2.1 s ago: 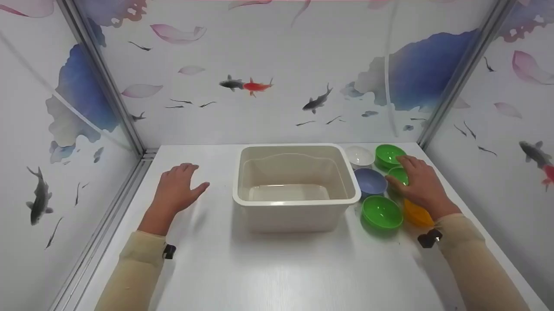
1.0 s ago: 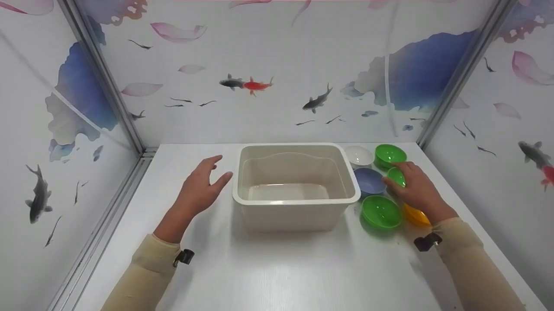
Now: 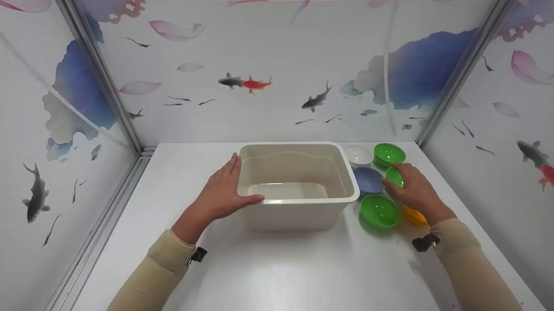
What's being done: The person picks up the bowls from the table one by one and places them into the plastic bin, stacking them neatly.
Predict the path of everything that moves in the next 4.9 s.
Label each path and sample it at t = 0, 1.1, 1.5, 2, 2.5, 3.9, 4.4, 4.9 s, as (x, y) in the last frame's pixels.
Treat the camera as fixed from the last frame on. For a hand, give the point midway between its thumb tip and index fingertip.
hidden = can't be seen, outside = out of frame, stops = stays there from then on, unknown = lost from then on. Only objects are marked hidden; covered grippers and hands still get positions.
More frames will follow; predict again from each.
orange plastic bowl: (417, 213) (417, 213) (417, 213) (417, 213) (422, 209) (421, 208) (426, 201) (423, 187)
right hand: (388, 174) (401, 180) (416, 190) (424, 201) (428, 207) (427, 208) (430, 202) (428, 189)

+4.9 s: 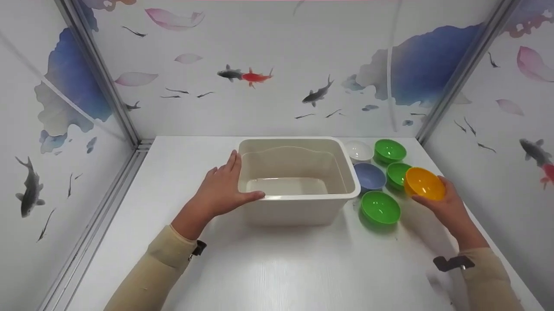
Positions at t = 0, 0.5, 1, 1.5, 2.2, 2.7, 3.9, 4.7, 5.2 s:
orange plastic bowl: (425, 185) (406, 169) (386, 157) (366, 152) (345, 150) (335, 148) (310, 136) (286, 137) (275, 144)
right hand: (428, 186) (411, 170) (389, 158) (369, 154) (348, 153) (339, 152) (314, 140) (291, 141) (280, 148)

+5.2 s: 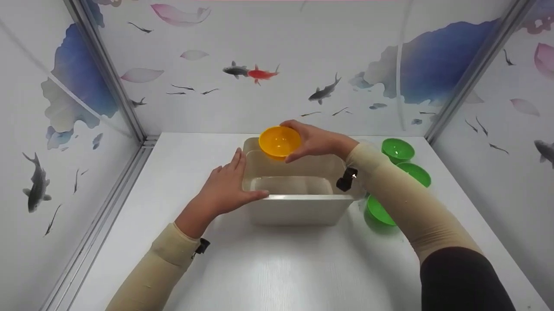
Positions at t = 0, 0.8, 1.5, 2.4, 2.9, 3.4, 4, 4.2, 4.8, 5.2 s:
orange plastic bowl: (280, 143) (272, 154) (266, 170) (266, 177) (264, 179) stops
right hand: (285, 146) (277, 157) (273, 172) (271, 181) (274, 184) stops

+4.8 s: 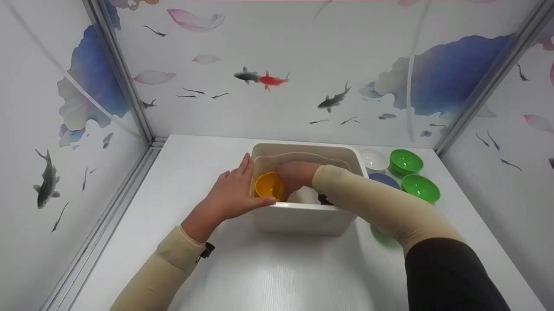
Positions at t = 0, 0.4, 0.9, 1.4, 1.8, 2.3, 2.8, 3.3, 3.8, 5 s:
green plastic bowl: (384, 229) (384, 229) (384, 229) (384, 229) (384, 229) (384, 229) (384, 229) (384, 229) (384, 229) (396, 224)
right hand: (285, 195) (281, 194) (284, 191) (296, 174) (312, 159) (352, 167) (384, 184) (399, 192) (397, 200) (396, 219)

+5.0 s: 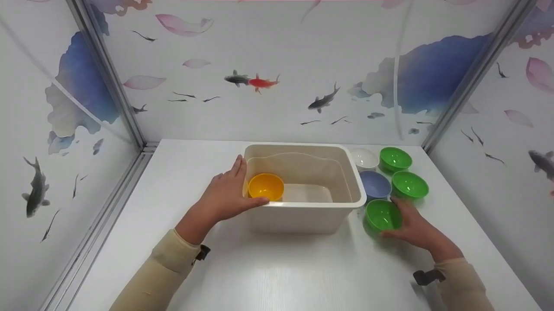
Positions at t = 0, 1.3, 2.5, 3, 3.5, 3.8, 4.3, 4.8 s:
green plastic bowl: (383, 216) (382, 215) (387, 200) (387, 188) (388, 177) (388, 172) (380, 165) (370, 159)
right hand: (387, 215) (382, 215) (387, 202) (385, 188) (388, 179) (386, 175) (379, 166) (370, 161)

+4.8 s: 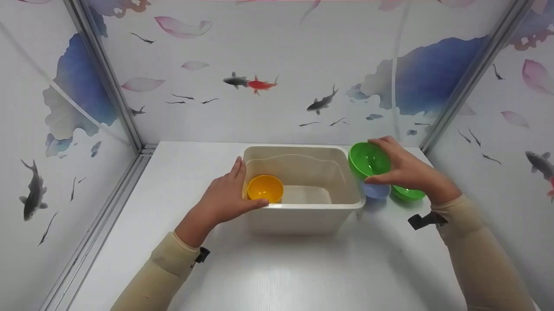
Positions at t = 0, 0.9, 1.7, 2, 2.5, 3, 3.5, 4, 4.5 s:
green plastic bowl: (370, 161) (347, 157) (327, 156) (323, 155) (311, 154) (296, 155) (284, 157) (276, 159) (272, 161)
right hand: (369, 163) (346, 159) (329, 159) (324, 158) (312, 157) (298, 158) (287, 159) (279, 161) (275, 163)

